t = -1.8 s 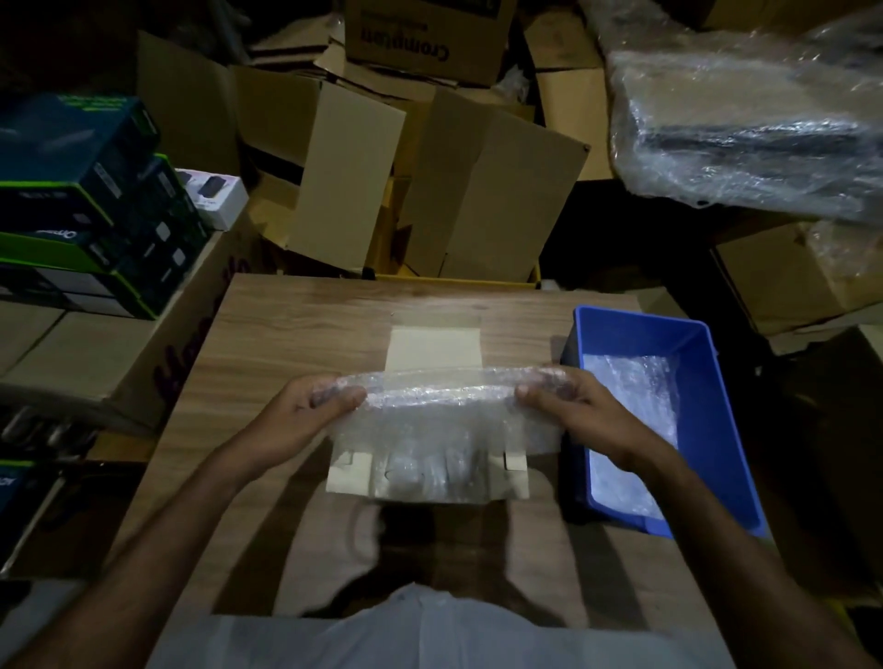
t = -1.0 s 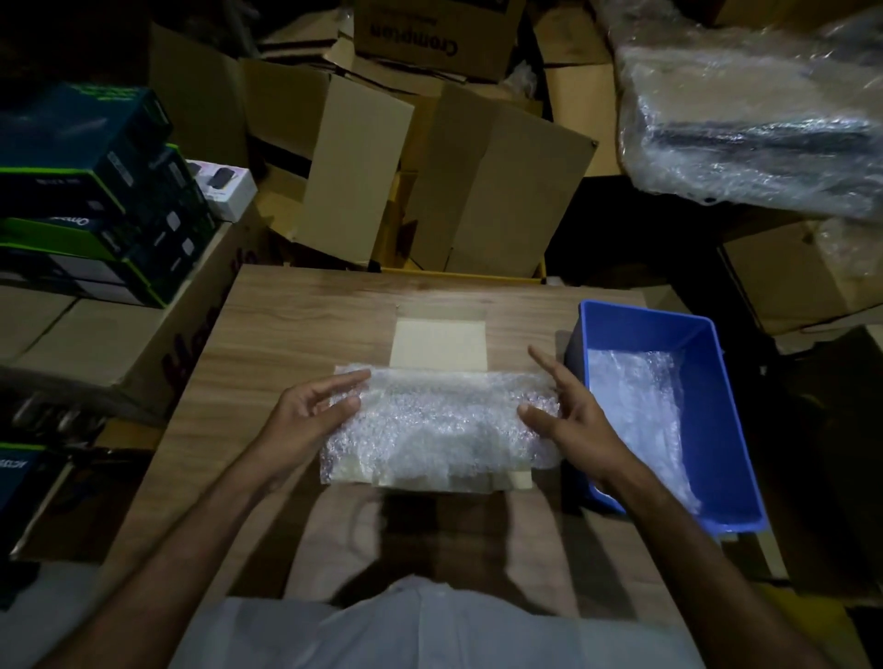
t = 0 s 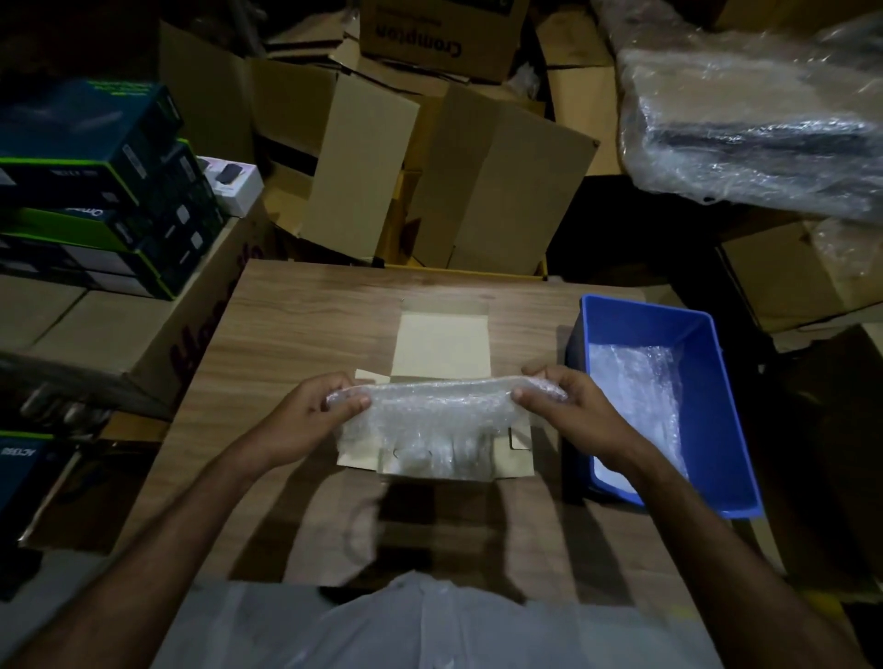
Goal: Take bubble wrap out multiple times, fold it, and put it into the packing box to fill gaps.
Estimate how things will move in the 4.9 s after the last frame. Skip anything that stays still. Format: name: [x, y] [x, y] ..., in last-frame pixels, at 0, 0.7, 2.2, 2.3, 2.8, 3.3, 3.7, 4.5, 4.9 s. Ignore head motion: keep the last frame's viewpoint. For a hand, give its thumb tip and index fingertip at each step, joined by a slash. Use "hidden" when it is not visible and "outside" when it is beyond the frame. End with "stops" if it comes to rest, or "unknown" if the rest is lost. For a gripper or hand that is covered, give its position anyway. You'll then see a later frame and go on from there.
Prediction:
clear bubble wrap sheet: [444, 406] [439, 396] [441, 409] [442, 408] [416, 398] [416, 398] [416, 398] [416, 398] hidden
clear bubble wrap sheet: hidden hidden hidden hidden hidden [641, 412] [645, 408] [592, 375] [514, 388]
left hand: [367, 403]/[361, 411] [391, 394]/[382, 380] [433, 433]/[425, 387] [435, 433]/[426, 386] [488, 415]/[483, 380] [613, 420]/[610, 381] [608, 419]/[616, 372] [563, 376]/[592, 322] [472, 350]/[484, 339]
right hand: [517, 394]/[523, 392] [495, 399]/[491, 396] [459, 438]/[475, 392] [457, 439]/[474, 392] [527, 423]/[540, 366] [645, 467]/[670, 408] [666, 432]/[657, 398] [642, 396]/[624, 364] [571, 330]/[554, 347]

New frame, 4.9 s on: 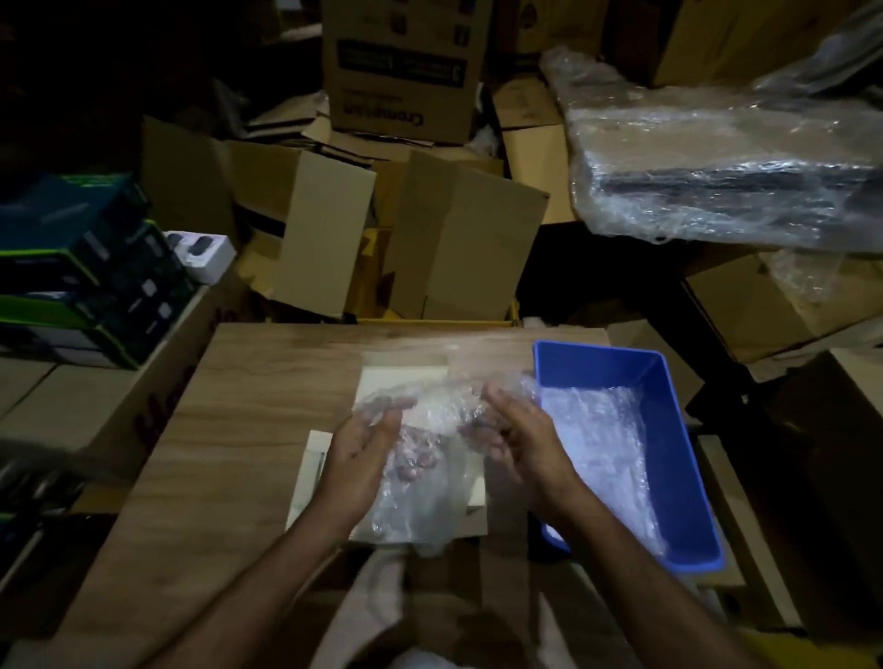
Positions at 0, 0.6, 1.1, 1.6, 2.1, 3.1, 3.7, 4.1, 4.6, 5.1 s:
clear bubble wrap sheet: [435, 448] [398, 482] [401, 477] [399, 483] [390, 495] [399, 488] [410, 476] [403, 476] [414, 488] [397, 490]
left hand: [395, 411]/[410, 399] [348, 462]/[336, 435] [356, 506]/[361, 464] [353, 465]/[357, 450] [346, 490]/[342, 460] [358, 468]/[360, 454] [357, 462]/[366, 463] [372, 452]/[394, 468] [373, 500]/[392, 454] [350, 474]/[363, 478]
right hand: [484, 387]/[474, 404] [439, 452]/[455, 394] [439, 483]/[442, 440] [435, 454]/[431, 450] [422, 491]/[427, 481] [424, 475]/[427, 450] [434, 463]/[447, 437] [394, 487]/[379, 462] [408, 495]/[396, 495] [413, 497]/[409, 489]

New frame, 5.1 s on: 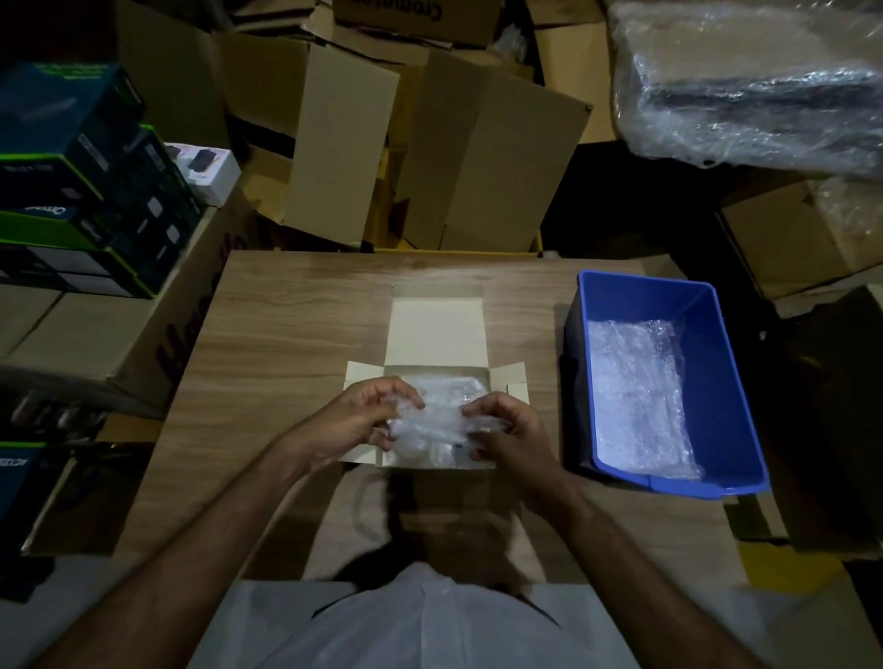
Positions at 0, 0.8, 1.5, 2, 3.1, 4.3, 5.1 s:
clear bubble wrap sheet: [441, 419] [438, 423] [442, 426] [411, 420] [411, 420] hidden hidden
clear bubble wrap sheet: hidden hidden hidden [641, 387] [657, 384] [566, 353] [448, 430]
left hand: [406, 404]/[420, 408] [429, 394]/[433, 390] [425, 411]/[441, 392] [495, 404]/[501, 371] [609, 403]/[612, 356] [494, 344]/[514, 318] [380, 385]/[401, 401]
right hand: [471, 426]/[467, 419] [442, 447]/[439, 447] [432, 453]/[435, 436] [548, 404]/[563, 360] [660, 408]/[645, 393] [619, 363]/[602, 347] [497, 399]/[520, 348]

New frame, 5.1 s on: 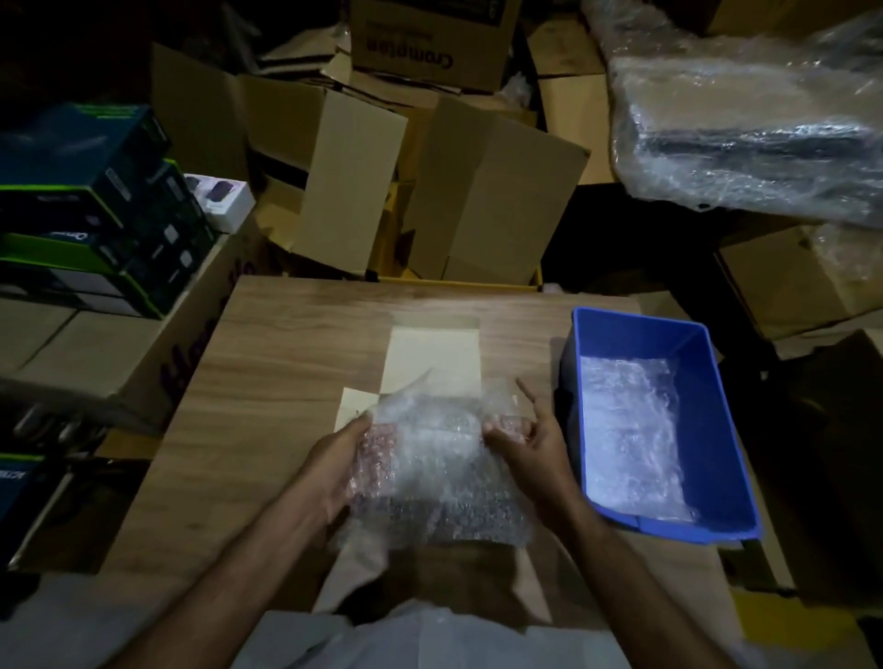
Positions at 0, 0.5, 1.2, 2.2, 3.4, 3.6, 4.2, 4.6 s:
clear bubble wrap sheet: [435, 462] [426, 451] [435, 474] [413, 447] [438, 464] [430, 453] [385, 443] [383, 446]
left hand: [371, 413]/[392, 430] [385, 476]/[389, 421] [353, 506]/[377, 449] [396, 446]/[391, 446] [419, 442]/[434, 440] [408, 432]/[428, 409] [382, 415]/[391, 420] [381, 429]/[378, 426]
right hand: [485, 433]/[510, 382] [478, 454]/[485, 405] [468, 458]/[469, 429] [438, 458]/[444, 460] [453, 484]/[462, 472] [440, 471]/[448, 458] [384, 488]/[377, 484] [371, 489]/[383, 478]

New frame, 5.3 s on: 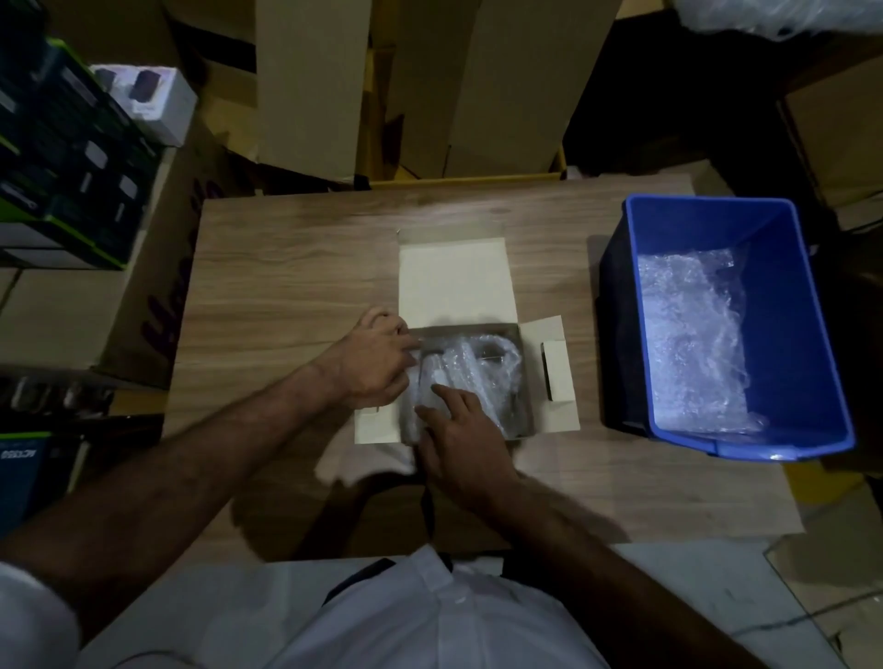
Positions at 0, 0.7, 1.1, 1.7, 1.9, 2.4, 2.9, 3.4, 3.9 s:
clear bubble wrap sheet: hidden [707, 333] [707, 333] [713, 327] [727, 332] [758, 338] [666, 315] [541, 355] [480, 380]
left hand: [402, 377]/[399, 371] [557, 378]/[563, 331] [673, 365]/[667, 315] [662, 357]/[671, 308] [662, 358]/[674, 303] [676, 343]/[709, 283] [596, 309]/[631, 265] [440, 285]/[457, 316] [388, 337]/[373, 298]
right hand: [423, 435]/[424, 408] [636, 366]/[643, 318] [698, 420]/[702, 348] [699, 370]/[683, 366] [722, 359]/[708, 343] [798, 327]/[780, 315] [685, 360]/[669, 307] [637, 297]/[563, 301] [560, 354]/[579, 311]

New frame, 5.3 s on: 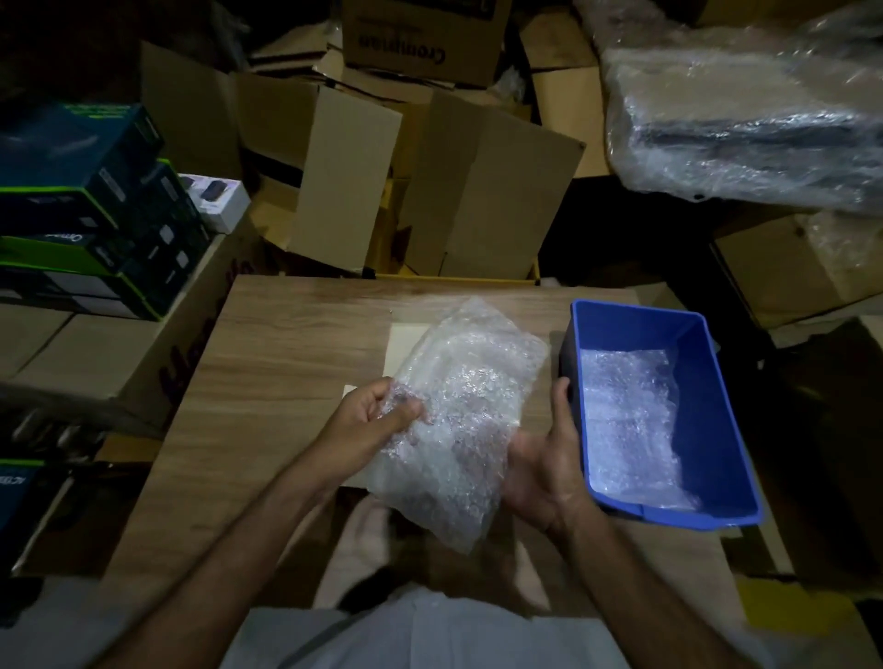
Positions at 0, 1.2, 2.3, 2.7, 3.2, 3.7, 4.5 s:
clear bubble wrap sheet: [458, 421] [433, 462] [437, 445] [475, 431] [471, 426] [467, 426] [461, 433]
left hand: [416, 406]/[418, 408] [402, 445]/[410, 427] [408, 443]/[423, 419] [465, 408]/[470, 405] [461, 437]/[474, 412] [455, 439]/[468, 409] [447, 433]/[472, 414]
right hand: [544, 372]/[457, 395] [465, 445]/[451, 432] [455, 462]/[462, 450] [478, 467]/[480, 451] [454, 502]/[464, 465] [458, 476]/[476, 423] [436, 483]/[457, 457]

